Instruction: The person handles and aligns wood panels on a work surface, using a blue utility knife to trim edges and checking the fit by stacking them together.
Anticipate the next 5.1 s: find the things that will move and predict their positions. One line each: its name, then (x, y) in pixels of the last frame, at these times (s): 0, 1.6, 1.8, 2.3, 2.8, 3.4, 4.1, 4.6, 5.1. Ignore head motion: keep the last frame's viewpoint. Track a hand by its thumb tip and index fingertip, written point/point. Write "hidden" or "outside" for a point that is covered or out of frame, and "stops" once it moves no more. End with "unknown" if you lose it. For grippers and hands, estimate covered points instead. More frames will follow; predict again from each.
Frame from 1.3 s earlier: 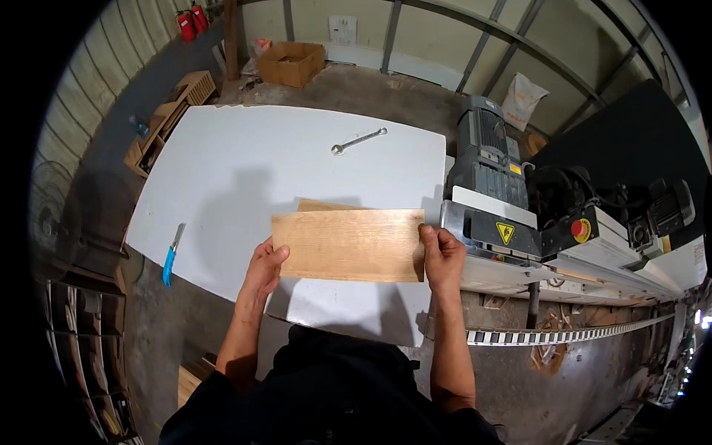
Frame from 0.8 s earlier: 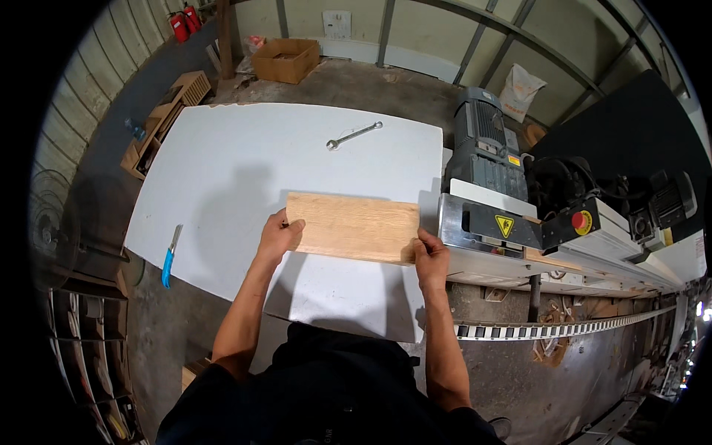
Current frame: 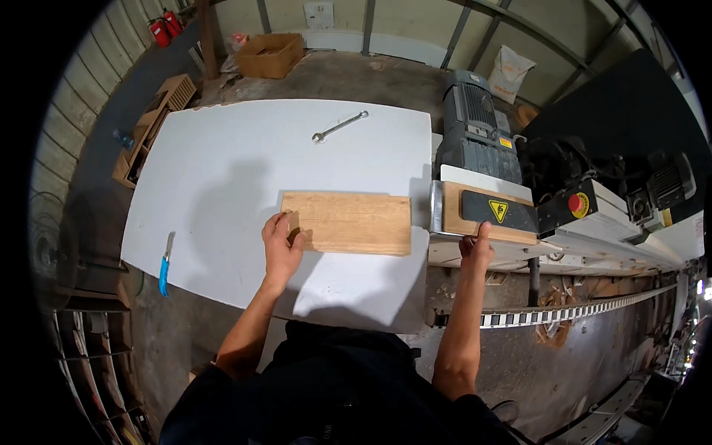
wood panel: (481, 220) (341, 242) (328, 247) (296, 252) (311, 244) (337, 224) (340, 232) hidden hidden
thick stack of wood panels: (347, 250) (347, 250) (347, 250) (347, 250) (347, 250) (347, 250) (347, 235) (333, 240) (333, 240)
left hand: (300, 236)/(292, 216) (272, 252)/(274, 232) (261, 254)/(263, 232) (242, 257)/(243, 233) (254, 246)/(257, 227) (288, 208)/(278, 203) (309, 224)/(299, 220) (291, 270)/(273, 230) (293, 271)/(269, 226)
right hand: (488, 224)/(476, 235) (415, 218)/(419, 208) (408, 213)/(411, 208) (383, 199)/(386, 206) (394, 205)/(392, 199) (397, 218)/(410, 209) (392, 225)/(401, 226) (378, 269)/(402, 221) (377, 272)/(405, 220)

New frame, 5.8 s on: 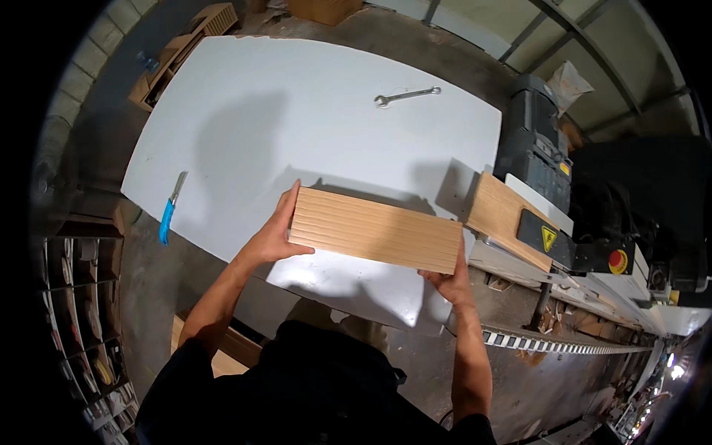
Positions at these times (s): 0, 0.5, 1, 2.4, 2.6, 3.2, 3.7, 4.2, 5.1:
thick stack of wood panels: (376, 230) (355, 257) (326, 402) outside outside (275, 431) (275, 431) (273, 428) (267, 426)
left hand: (313, 250)/(302, 182) (306, 298)/(285, 241) (339, 428)/(295, 417) outside outside (292, 439)/(295, 434) (291, 438)/(294, 434) (288, 436)/(292, 431) (282, 432)/(284, 428)
right hand: (419, 273)/(456, 225) (426, 281)/(443, 231) (369, 366)/(331, 329) outside (264, 442)/(261, 437) (260, 424)/(258, 416) (261, 421)/(258, 414) (257, 415)/(261, 409) (252, 413)/(257, 406)

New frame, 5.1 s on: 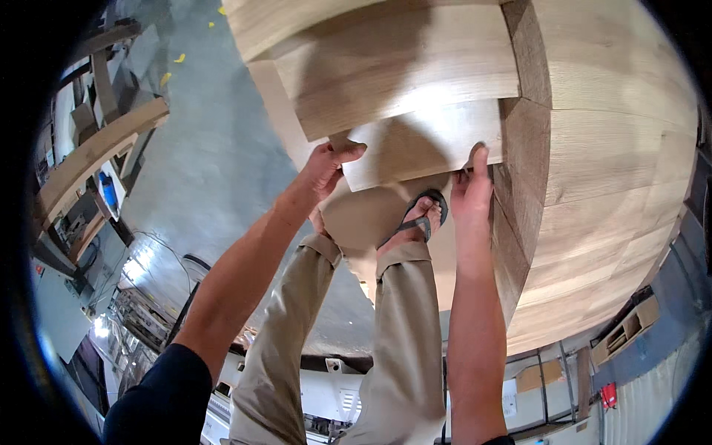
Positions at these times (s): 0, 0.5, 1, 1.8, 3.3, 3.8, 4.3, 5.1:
thick stack of wood panels: (421, 145) (427, 134) (427, 134) (428, 139) (424, 340) (424, 340) hidden hidden
left hand: (362, 150)/(361, 144) (314, 275)/(316, 266) (344, 261)/(338, 244) (450, 152)/(449, 128) (342, 392)/(339, 391) (447, 393)/(443, 392) outside/(459, 442) (456, 443)/(465, 443)
right hand: (483, 152)/(471, 151) (420, 353)/(413, 351) (344, 374)/(342, 364) (278, 354)/(299, 356) outside outside outside outside/(436, 441)

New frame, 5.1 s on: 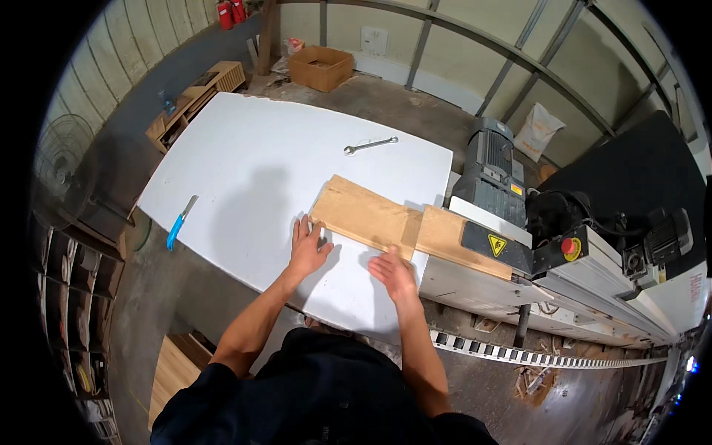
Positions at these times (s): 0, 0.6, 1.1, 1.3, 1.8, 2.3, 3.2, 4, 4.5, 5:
thin stack of wood panels: (363, 215) (363, 215) (363, 215) (368, 238) (368, 236) (369, 213) (369, 213) hidden hidden hidden
wood panel: (456, 241) (411, 240) (369, 214) (370, 213) (370, 215) (363, 234) (327, 227) stops
wood panel: hidden hidden hidden hidden hidden hidden (494, 262) (392, 243) (286, 259) (258, 256)
left hand: (332, 245)/(322, 222) (371, 244)/(374, 241) (324, 210)/(325, 204) (331, 211)/(327, 212) (332, 205)/(324, 212) (320, 234)/(318, 231) (328, 257)/(323, 218) (343, 255)/(347, 244) (234, 252)/(237, 248) (220, 244)/(218, 239)
right hand: (391, 245)/(380, 253) (392, 258)/(386, 255) (414, 259)/(419, 257) (413, 251)/(418, 252) (413, 248)/(412, 246) (425, 266)/(429, 264) (505, 269)/(491, 277) (408, 268)/(406, 262) (328, 295)/(323, 289) (291, 293)/(296, 286)

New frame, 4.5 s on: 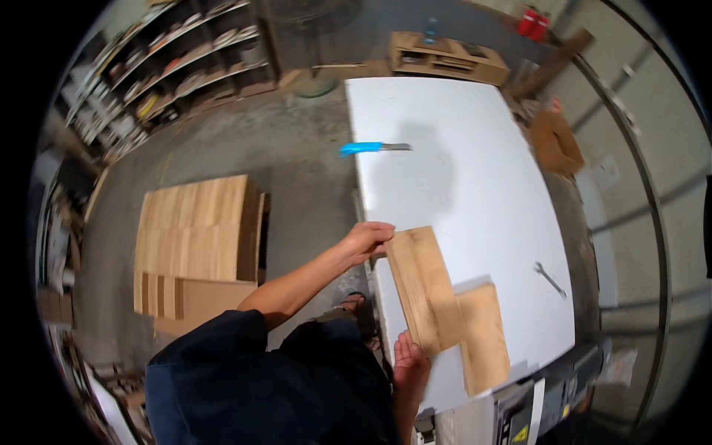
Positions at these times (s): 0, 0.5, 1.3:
wood panel: (424, 289) (405, 257) (394, 240)
blue utility knife: (374, 148) (374, 148) (351, 194)
left hand: (394, 231)/(398, 228) (387, 205)/(388, 197) (358, 181)/(360, 180)
right hand: (417, 348)/(416, 336) (395, 314)/(401, 308) (374, 278)/(375, 255)

